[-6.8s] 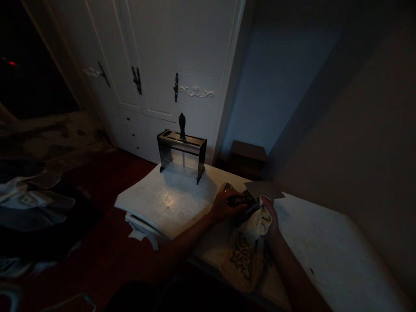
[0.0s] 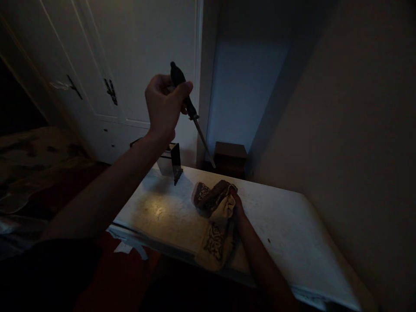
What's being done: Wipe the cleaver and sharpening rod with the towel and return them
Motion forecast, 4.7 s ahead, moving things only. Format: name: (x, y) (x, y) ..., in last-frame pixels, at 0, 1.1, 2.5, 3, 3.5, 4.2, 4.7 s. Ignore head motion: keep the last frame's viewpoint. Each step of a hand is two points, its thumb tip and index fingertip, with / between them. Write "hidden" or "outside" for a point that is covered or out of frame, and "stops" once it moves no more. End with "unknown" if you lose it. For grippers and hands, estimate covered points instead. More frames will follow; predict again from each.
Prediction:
black-handled sharpening rod: (194, 119) (243, 188) (227, 186) (221, 184) (217, 183) stops
patterned beige and brown towel: (218, 218) (225, 215) (226, 215) (228, 212) (232, 211) stops
left hand: (189, 86)/(178, 87) (221, 192)/(220, 189) (212, 178)/(210, 179) (206, 179)/(203, 175) (203, 174)/(199, 176) (199, 177)/(197, 176) (196, 178)/(195, 176)
right hand: (231, 187)/(221, 189) (235, 188)/(236, 190) (235, 187)/(236, 190) (243, 186)/(242, 189) (247, 187)/(247, 190) (251, 190)/(247, 192) (254, 188)/(249, 189)

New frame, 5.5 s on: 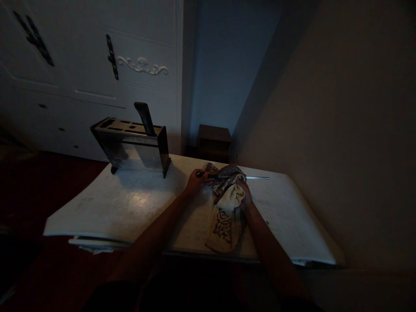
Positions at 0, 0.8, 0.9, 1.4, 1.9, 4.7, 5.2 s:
black-handled sharpening rod: (233, 177) (239, 178) (241, 177) (244, 182) (243, 170) (247, 187) (235, 161)
patterned beige and brown towel: (227, 204) (226, 205) (227, 206) (231, 211) stops
left hand: (210, 172)/(202, 173) (216, 182)/(214, 180) (217, 183)/(215, 180) (219, 184)/(219, 180) (216, 178)/(216, 183) (220, 182)/(211, 195) (215, 173)/(214, 182)
right hand: (236, 178)/(234, 180) (229, 185)/(232, 182) (229, 185)/(232, 182) (229, 184)/(229, 182) (232, 183)/(232, 181) (224, 186)/(225, 179) (226, 186)/(227, 181)

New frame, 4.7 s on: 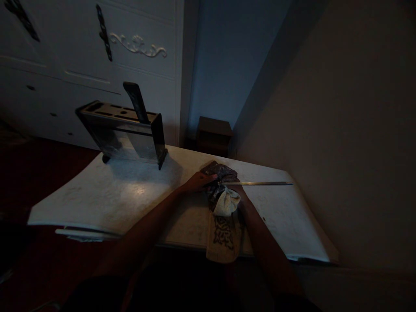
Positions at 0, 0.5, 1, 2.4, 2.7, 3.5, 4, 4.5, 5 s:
black-handled sharpening rod: (246, 183) (235, 155) (242, 165) (244, 180) (243, 178) (223, 140) (243, 156) (254, 167) (249, 164)
left hand: (217, 176)/(207, 189) (212, 166)/(211, 176) (218, 180)/(213, 175) (216, 182)/(211, 176) (216, 181)/(209, 175) (215, 172)/(211, 169) (221, 179)/(217, 175) (218, 180)/(218, 180) (215, 184)/(216, 171)

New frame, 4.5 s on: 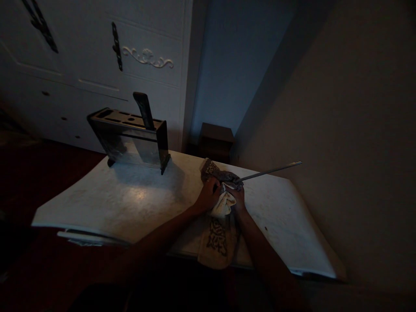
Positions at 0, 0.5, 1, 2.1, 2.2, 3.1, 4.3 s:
black-handled sharpening rod: (256, 175) (251, 172) (242, 164) (250, 170) (252, 173) (250, 175) hidden
left hand: (220, 186)/(219, 187) (217, 191)/(217, 178) (217, 193)/(216, 178) (218, 194)/(215, 179) (219, 194)/(216, 179) (217, 188)/(219, 182) unknown

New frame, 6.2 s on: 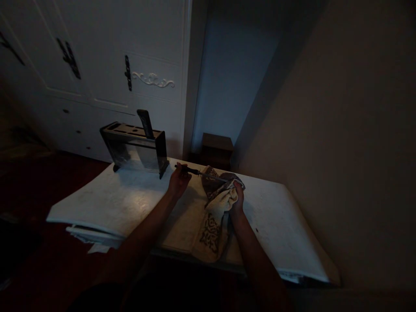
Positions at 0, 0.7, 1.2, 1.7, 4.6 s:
black-handled sharpening rod: (205, 175) (201, 172) (121, 139) (91, 71) (133, 132)
patterned beige and brown towel: (217, 209) (220, 203) (222, 199) (222, 194) hidden
left hand: (179, 162)/(185, 167) (174, 161)/(176, 159) (65, 66)/(88, 75) outside (133, 113)/(133, 109)

